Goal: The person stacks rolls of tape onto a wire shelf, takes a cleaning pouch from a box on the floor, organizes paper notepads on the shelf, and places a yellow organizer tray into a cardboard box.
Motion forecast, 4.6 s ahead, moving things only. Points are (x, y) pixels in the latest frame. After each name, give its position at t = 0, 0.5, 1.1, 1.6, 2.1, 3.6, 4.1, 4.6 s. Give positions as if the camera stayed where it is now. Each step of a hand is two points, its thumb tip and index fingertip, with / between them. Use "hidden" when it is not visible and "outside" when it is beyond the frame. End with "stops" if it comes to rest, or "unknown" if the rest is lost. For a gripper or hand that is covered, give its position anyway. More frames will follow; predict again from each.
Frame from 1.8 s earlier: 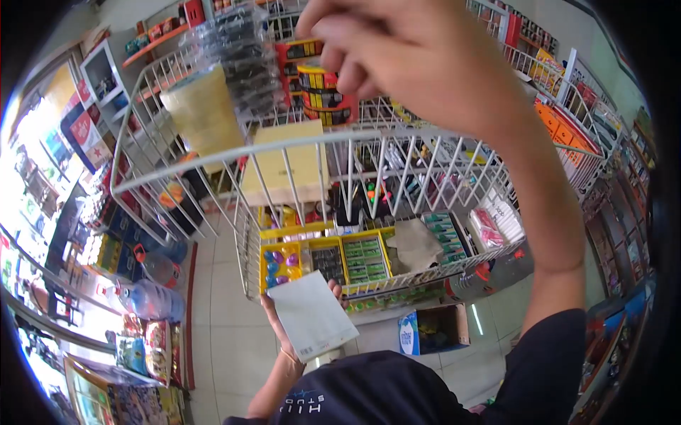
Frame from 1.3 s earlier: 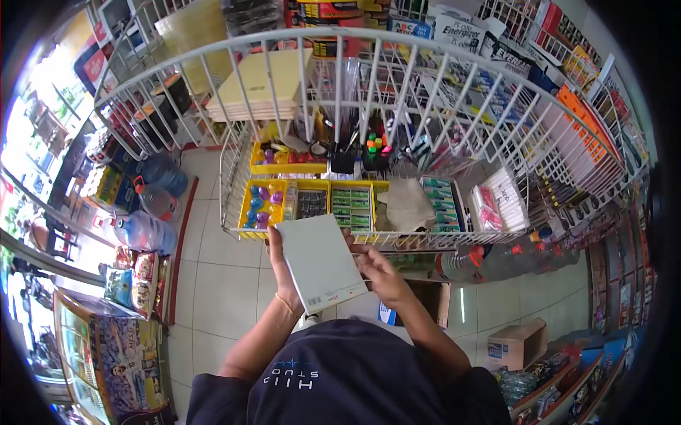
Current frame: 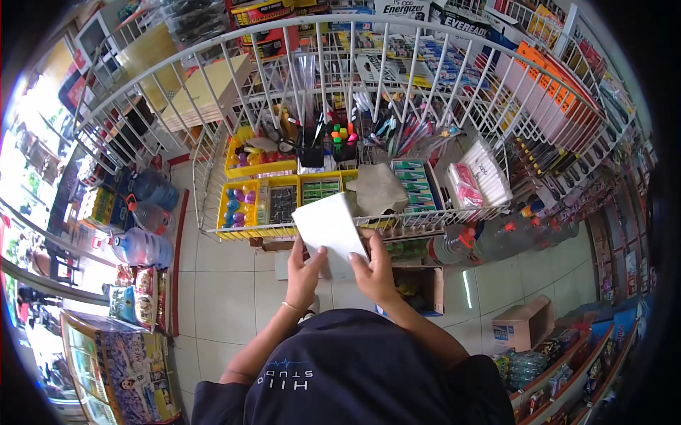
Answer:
orange Paperline notepad with white back: (331, 234) (308, 252) (222, 273) hidden (291, 14) (300, 68) (301, 66) (278, 54)
left hand: (318, 247)/(314, 233) (281, 250)/(308, 241) (187, 294)/(186, 252) unknown
right hand: (352, 254)/(357, 235) (323, 295)/(313, 278) (297, 281)/(281, 242) unknown

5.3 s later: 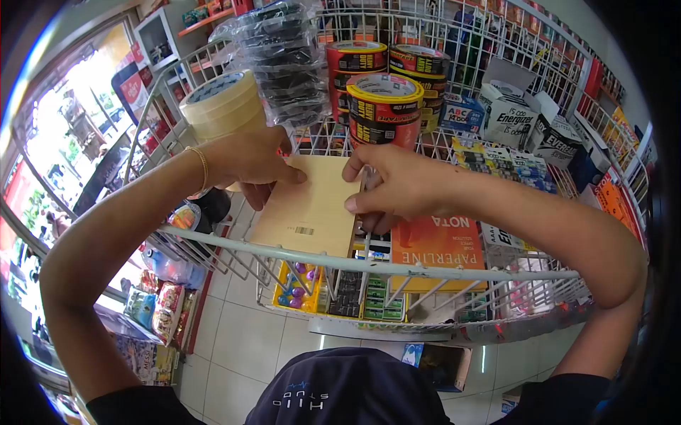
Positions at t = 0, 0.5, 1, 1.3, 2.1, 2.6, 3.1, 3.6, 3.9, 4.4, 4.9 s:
left hand: (301, 178)/(281, 158) (303, 189)/(289, 160) (296, 185)/(288, 160) (300, 187)/(284, 162) (301, 195)/(284, 170) (302, 196)/(284, 168) (300, 194)/(280, 175) (296, 198)/(285, 174) (295, 199)/(287, 174) (296, 193)/(288, 170) (217, 90)/(225, 72)
right hand: (351, 206)/(355, 186) (349, 215)/(349, 185) (354, 229)/(345, 184) (350, 232)/(343, 186) (353, 239)/(345, 194) (365, 248)/(361, 217) (354, 278)/(346, 218) (360, 271)/(347, 219) (362, 271)/(347, 218) (372, 251)/(367, 222) (536, 110)/(511, 101)

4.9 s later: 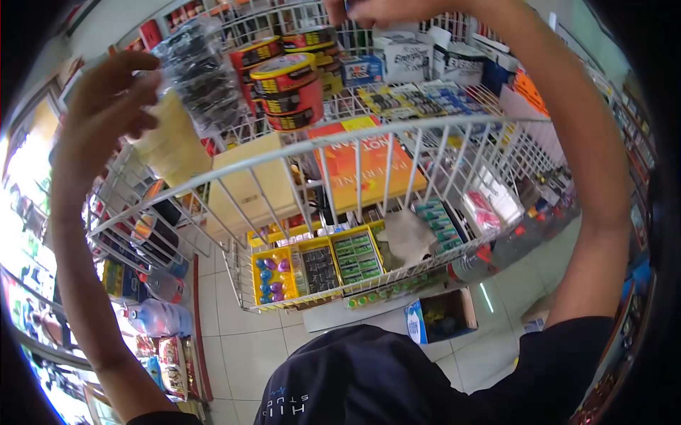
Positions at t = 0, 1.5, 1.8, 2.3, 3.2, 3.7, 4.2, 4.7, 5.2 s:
left hand: (153, 76)/(155, 72) (544, 397)/(544, 390) (594, 354)/(590, 356) (543, 303)/(548, 300) (433, 322)/(433, 322) (548, 297)/(554, 291) (586, 296)/(583, 284) (527, 292)/(536, 276) (419, 306)/(418, 303)
right hand: (371, 12)/(356, 19) (459, 322)/(454, 320) (497, 318)/(493, 316) (487, 311)/(484, 311) (439, 327)/(438, 328) (446, 338)/(446, 339) (451, 347)/(452, 346) (460, 342)/(461, 343) (455, 244)/(456, 241)

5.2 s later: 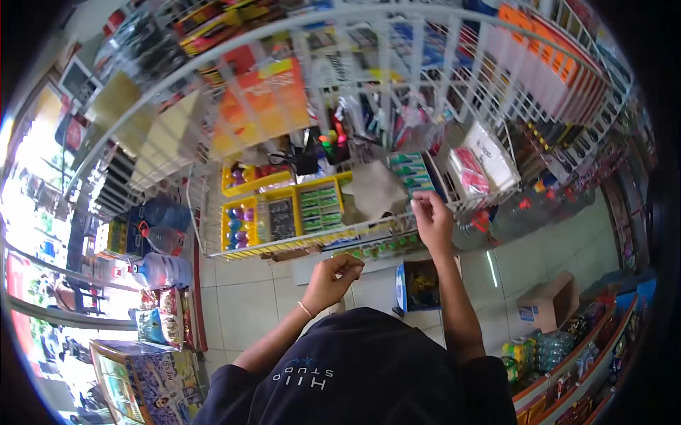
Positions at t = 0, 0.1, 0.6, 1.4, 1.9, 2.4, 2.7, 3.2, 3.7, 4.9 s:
grey-beige cleaning cloth: (376, 189) (376, 189) (376, 189) (382, 188) (390, 193) (426, 163) (442, 182) stops
yellow organizer tray with colorful sharpeners: (260, 222) (260, 222) (260, 222) (260, 222) (260, 222) (260, 222) (260, 222) (258, 221) (259, 221) (278, 196)
left hand: (359, 270)/(359, 266) (329, 266)/(330, 262) (234, 255)/(237, 260) (216, 239)/(215, 233) (233, 238)/(231, 234) (228, 235)/(227, 228) (223, 234)/(224, 222) (247, 240)/(244, 241) (256, 235)/(252, 224) (245, 208)/(240, 206)
right hand: (413, 204)/(415, 200) (387, 193)/(389, 188) (311, 161)/(311, 161) (364, 201)/(372, 175) (373, 191)/(381, 186) (381, 180)/(389, 172) (288, 224)/(293, 222) (285, 189)/(283, 185) (281, 190)/(283, 186) (336, 160)/(342, 163)

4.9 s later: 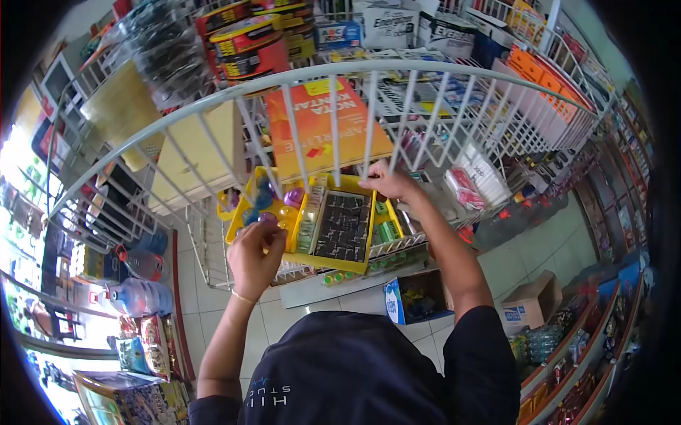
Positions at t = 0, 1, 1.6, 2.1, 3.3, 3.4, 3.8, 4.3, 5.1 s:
grey-beige cleaning cloth: (438, 202) hidden (404, 198) (455, 182) (462, 181) stops
yellow organizer tray with colorful sharpeners: (303, 221) (388, 245) (280, 291) (256, 327) outside outside outside (464, 324) (438, 309)
left hand: (280, 235)/(274, 233) (328, 279)/(339, 259) (249, 366)/(248, 337) (227, 404)/(227, 373) unknown
right hand: (360, 184)/(364, 187) (435, 197)/(432, 198) (423, 210)/(419, 200) (456, 197)/(459, 186) outside outside (582, 383)/(574, 381) (501, 334)/(501, 331) (468, 321)/(468, 316)

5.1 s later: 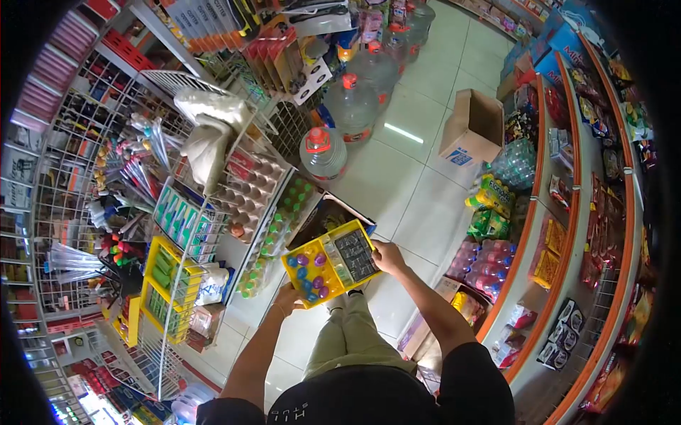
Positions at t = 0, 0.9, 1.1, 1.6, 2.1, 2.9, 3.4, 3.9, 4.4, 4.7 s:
yellow organizer tray with colorful sharpeners: (332, 262) (392, 187) (403, 169) (390, 180) (376, 192) (297, 271) (328, 264) (373, 268) (413, 262) (414, 254)
empty brown cardboard box: (472, 129) (472, 129) (472, 129) (473, 127) (447, 155) (409, 245) (402, 262) (419, 263) stops
left hand: (305, 296)/(305, 283) (381, 223)/(380, 209) (393, 202)/(392, 189) (383, 218)/(384, 214) (372, 234)/(371, 225) (297, 317)/(301, 306) (317, 310)/(319, 294) (348, 300)/(351, 285) (385, 268)/(386, 256) (386, 260)/(383, 244)
right hand: (374, 252)/(371, 244) (440, 139)/(433, 139) (452, 134)/(449, 134) (474, 134)/(472, 137) (452, 173)/(448, 172) (400, 276)/(397, 273) (385, 293)/(380, 299) (395, 290)/(394, 284) (413, 282)/(417, 279) (414, 273)/(417, 272)

